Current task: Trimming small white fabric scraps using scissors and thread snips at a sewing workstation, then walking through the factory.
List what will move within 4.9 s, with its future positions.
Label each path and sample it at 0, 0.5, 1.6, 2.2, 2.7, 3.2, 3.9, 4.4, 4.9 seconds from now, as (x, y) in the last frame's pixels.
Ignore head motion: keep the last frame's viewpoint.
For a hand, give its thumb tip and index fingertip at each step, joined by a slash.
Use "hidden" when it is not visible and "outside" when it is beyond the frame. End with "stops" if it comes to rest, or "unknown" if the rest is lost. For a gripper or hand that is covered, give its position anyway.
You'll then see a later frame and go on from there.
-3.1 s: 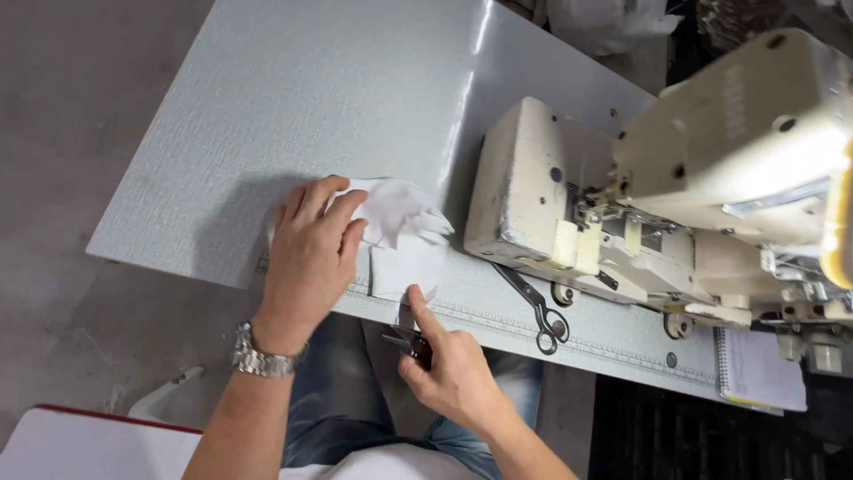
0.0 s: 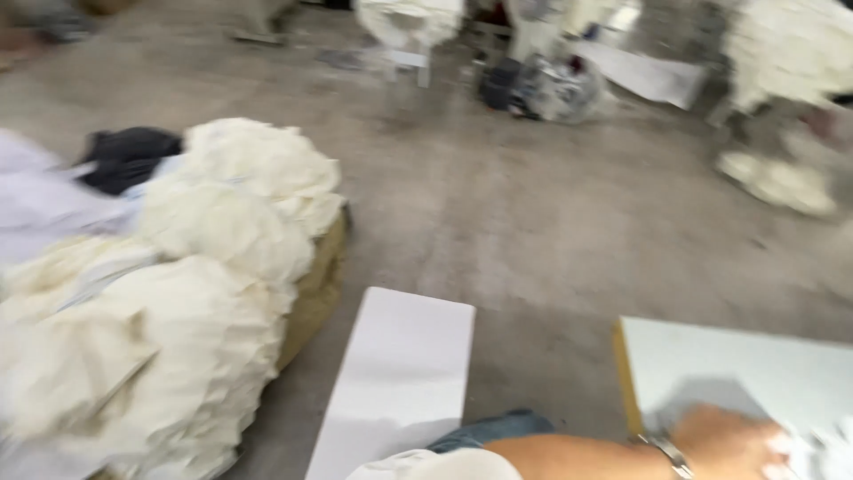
white fabric scrap: (816, 451) outside outside outside outside outside outside outside outside
left hand: (759, 470)/(772, 469) outside outside outside outside outside outside outside outside
right hand: (756, 436)/(762, 435) outside outside outside outside outside outside outside outside

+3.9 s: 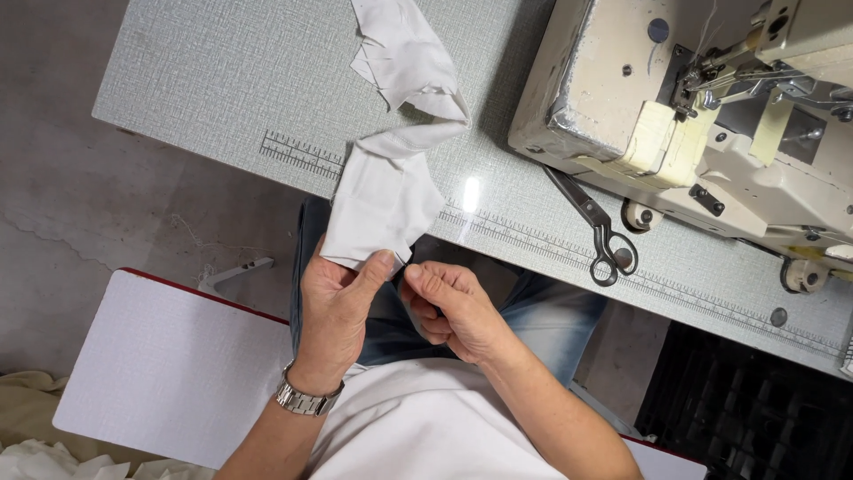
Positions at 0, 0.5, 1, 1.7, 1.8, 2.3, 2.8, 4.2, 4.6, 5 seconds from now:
white fabric scrap: (403, 140) (401, 143) (401, 143) (401, 144) (399, 145) (399, 145) (401, 149) (395, 157) (396, 159) (397, 164)
small dark thread snips: (411, 277) (426, 272) (416, 277) (412, 286) (409, 285) (409, 283) (427, 307) (422, 265) (439, 283) (425, 273)
left hand: (391, 252)/(371, 218) (385, 253)/(366, 226) (380, 255)/(364, 231) (378, 257)/(362, 233) (378, 258)/(362, 234) (381, 251)/(365, 228) (402, 242)/(388, 241) (389, 246)/(386, 237) (402, 238)/(392, 239) (401, 244)/(389, 230)
right hand: (409, 265)/(404, 296) (425, 259)/(419, 297) (420, 278)/(417, 310) (411, 275)/(404, 309) (409, 274)/(405, 309) (410, 272)/(411, 314) (428, 294)/(415, 309) (426, 260)/(415, 301) (440, 266)/(424, 303) (424, 252)/(412, 292)

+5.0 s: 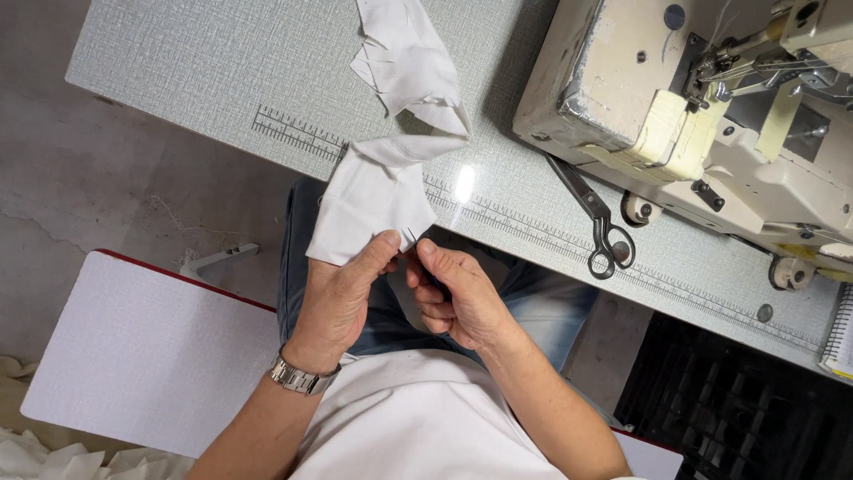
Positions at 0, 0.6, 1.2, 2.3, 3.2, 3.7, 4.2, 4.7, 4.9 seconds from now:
white fabric scrap: (400, 147) (399, 148) (396, 155) (400, 165) (421, 168) (427, 158) (424, 164) stops
small dark thread snips: (424, 261) (429, 270) (425, 270) (439, 247) (447, 249) (460, 244) (473, 239) (493, 246) (500, 267)
left hand: (402, 230)/(389, 216) (408, 229)/(398, 223) (403, 237)/(389, 208) (383, 242)/(389, 232) (405, 242)/(401, 260) (400, 235)/(411, 213) (414, 259)/(426, 226) (418, 255)/(423, 239) (425, 249)/(411, 238)
right hand: (424, 240)/(410, 281) (433, 254)/(419, 297) (425, 251)/(412, 291) (401, 249)/(413, 268) (409, 262)/(409, 251) unknown

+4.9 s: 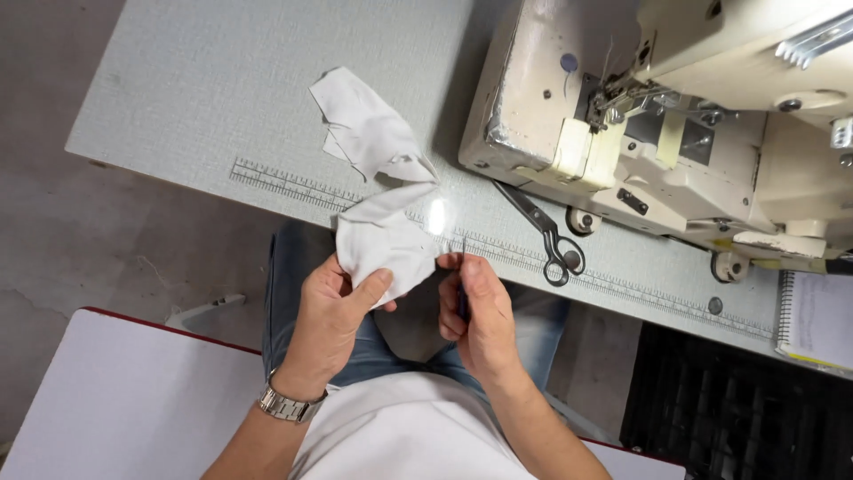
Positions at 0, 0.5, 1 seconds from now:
small dark thread snips: (464, 283) (425, 329) (424, 315)
left hand: (395, 270)/(382, 263) (391, 274)/(387, 261) (411, 285)/(388, 263)
right hand: (470, 262)/(445, 263) (429, 309)/(408, 345) (428, 293)/(410, 325)

